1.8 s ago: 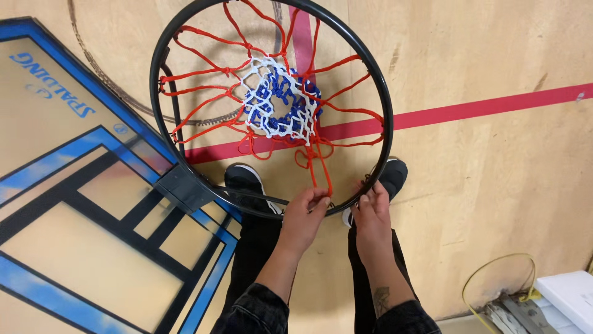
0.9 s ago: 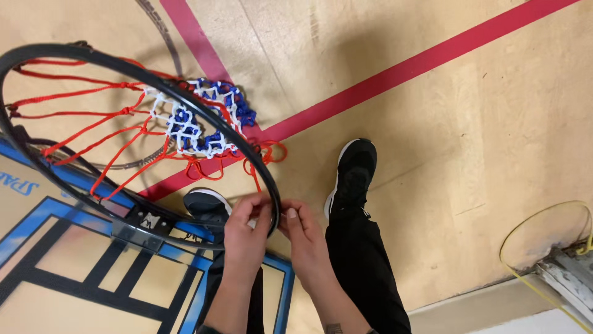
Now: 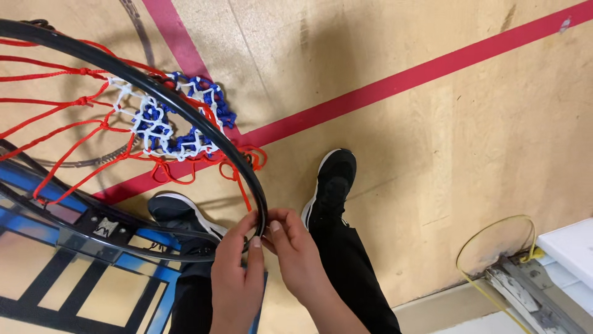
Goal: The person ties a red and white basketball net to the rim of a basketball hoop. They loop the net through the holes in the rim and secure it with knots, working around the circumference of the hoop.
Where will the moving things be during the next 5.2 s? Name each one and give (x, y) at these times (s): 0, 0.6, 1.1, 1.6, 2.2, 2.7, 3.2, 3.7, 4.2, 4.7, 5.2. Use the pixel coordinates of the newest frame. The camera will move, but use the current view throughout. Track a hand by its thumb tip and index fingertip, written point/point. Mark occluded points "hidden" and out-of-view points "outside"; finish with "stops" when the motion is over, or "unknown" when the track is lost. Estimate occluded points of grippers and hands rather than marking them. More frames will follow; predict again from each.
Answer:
left hand: (255, 240)/(252, 212) (254, 233)/(259, 209) (258, 231)/(263, 214) (254, 227)/(262, 213) (260, 229)/(265, 206) (258, 226)/(266, 213) (257, 224)/(260, 209) (259, 221)/(259, 210) (260, 221)/(258, 218) (258, 222)/(257, 226) (256, 226)/(257, 234)
right hand: (274, 222)/(264, 217) (272, 224)/(267, 221) (273, 231)/(274, 224) (275, 220)/(271, 216) (272, 221)/(273, 225) (277, 209)/(276, 215) (275, 209)/(270, 210) (272, 214)/(264, 210) (272, 215)/(262, 209) (274, 217)/(259, 213) (272, 217)/(259, 215)

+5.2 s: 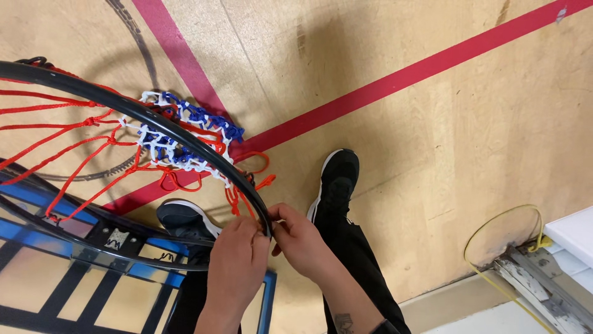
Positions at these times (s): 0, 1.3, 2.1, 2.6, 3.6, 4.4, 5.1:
red, white and blue basketball net: (174, 135) (171, 134) (171, 133) (173, 136) (167, 142) (167, 142) (163, 145)
black basketball hoop with Spalding backboard: (112, 242) (110, 241) (109, 239) (107, 239) (99, 242) (99, 244) (92, 246)
left hand: (258, 234)/(260, 242) (260, 228)/(262, 216) (260, 228)/(261, 224) (261, 231)/(258, 242) (258, 231)/(259, 251) (256, 241)/(254, 260) (257, 238)/(254, 259)
right hand: (274, 224)/(261, 223) (273, 223)/(263, 222) (272, 216)/(268, 219) (274, 224)/(265, 223) (266, 213)/(256, 230) (265, 211)/(253, 233) (270, 204)/(254, 230)

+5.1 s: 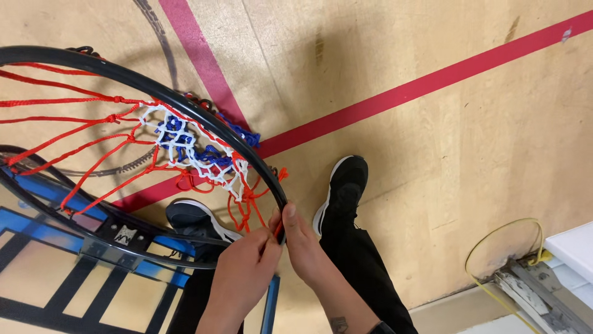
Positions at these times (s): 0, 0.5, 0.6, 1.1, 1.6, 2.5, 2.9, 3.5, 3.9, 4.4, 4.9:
red, white and blue basketball net: (190, 144) (191, 142) (188, 139) (189, 132) (181, 124) (181, 127) (184, 126) (180, 122) (181, 122) (191, 122) (187, 124)
black basketball hoop with Spalding backboard: (120, 238) (121, 239) (119, 239) (116, 240) (114, 238) (108, 239) (107, 239) (108, 237) (104, 236) (97, 238) (97, 240)
left hand: (275, 239)/(271, 259) (274, 232)/(271, 252) (265, 227)/(266, 238) (252, 185)/(253, 181) (228, 172)/(231, 144) (231, 186)/(245, 174) (218, 171)/(230, 168) (229, 138)/(239, 131) (205, 137)/(217, 136) (252, 185)/(234, 180) (227, 189)/(220, 203)
right hand: (291, 205)/(272, 230) (289, 204)/(270, 229) (290, 204)/(270, 224) (291, 204)/(268, 218) (294, 202)/(268, 212) (299, 198)/(271, 206) (299, 198)/(273, 203) (296, 196)/(270, 202) (296, 196)/(271, 201) (302, 192)/(274, 200) (303, 193)/(275, 202)

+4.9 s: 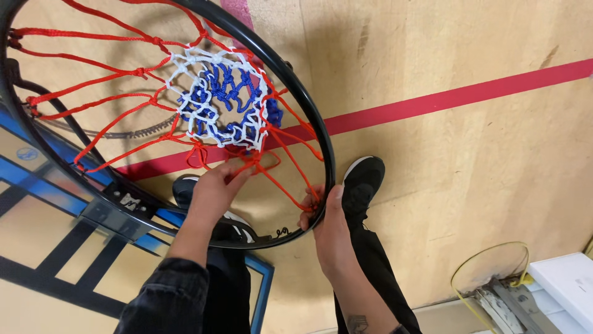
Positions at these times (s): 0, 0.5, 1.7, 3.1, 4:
red, white and blue basketball net: (221, 98) (217, 103) (223, 109) (221, 116) (222, 115)
black basketball hoop with Spalding backboard: (123, 207) (121, 219) (115, 223) (111, 231) (110, 231)
left hand: (250, 172)/(241, 186) (204, 215)/(200, 221) (277, 224)/(283, 210) (274, 247)/(280, 236) (275, 244)/(282, 233)
right hand: (342, 188)/(307, 193) (325, 219)/(292, 217) (293, 230)/(296, 216) (294, 239)/(295, 221) (292, 236)/(294, 221)

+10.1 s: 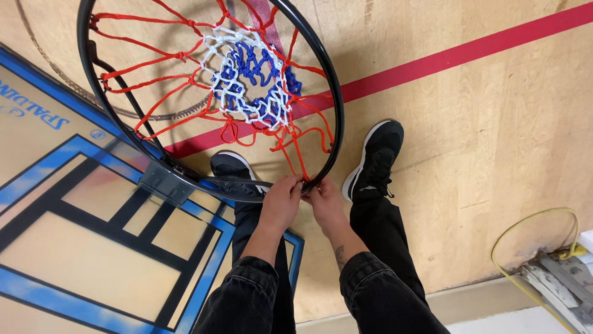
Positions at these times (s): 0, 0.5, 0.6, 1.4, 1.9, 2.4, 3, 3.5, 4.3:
right hand: (309, 183)/(309, 182) (311, 179)/(311, 177) (311, 179)/(312, 177) (306, 185)/(304, 178) (306, 183)/(307, 177) (310, 185)/(307, 175) (310, 179)/(306, 174) (308, 170)/(307, 174) (306, 171)/(308, 173)

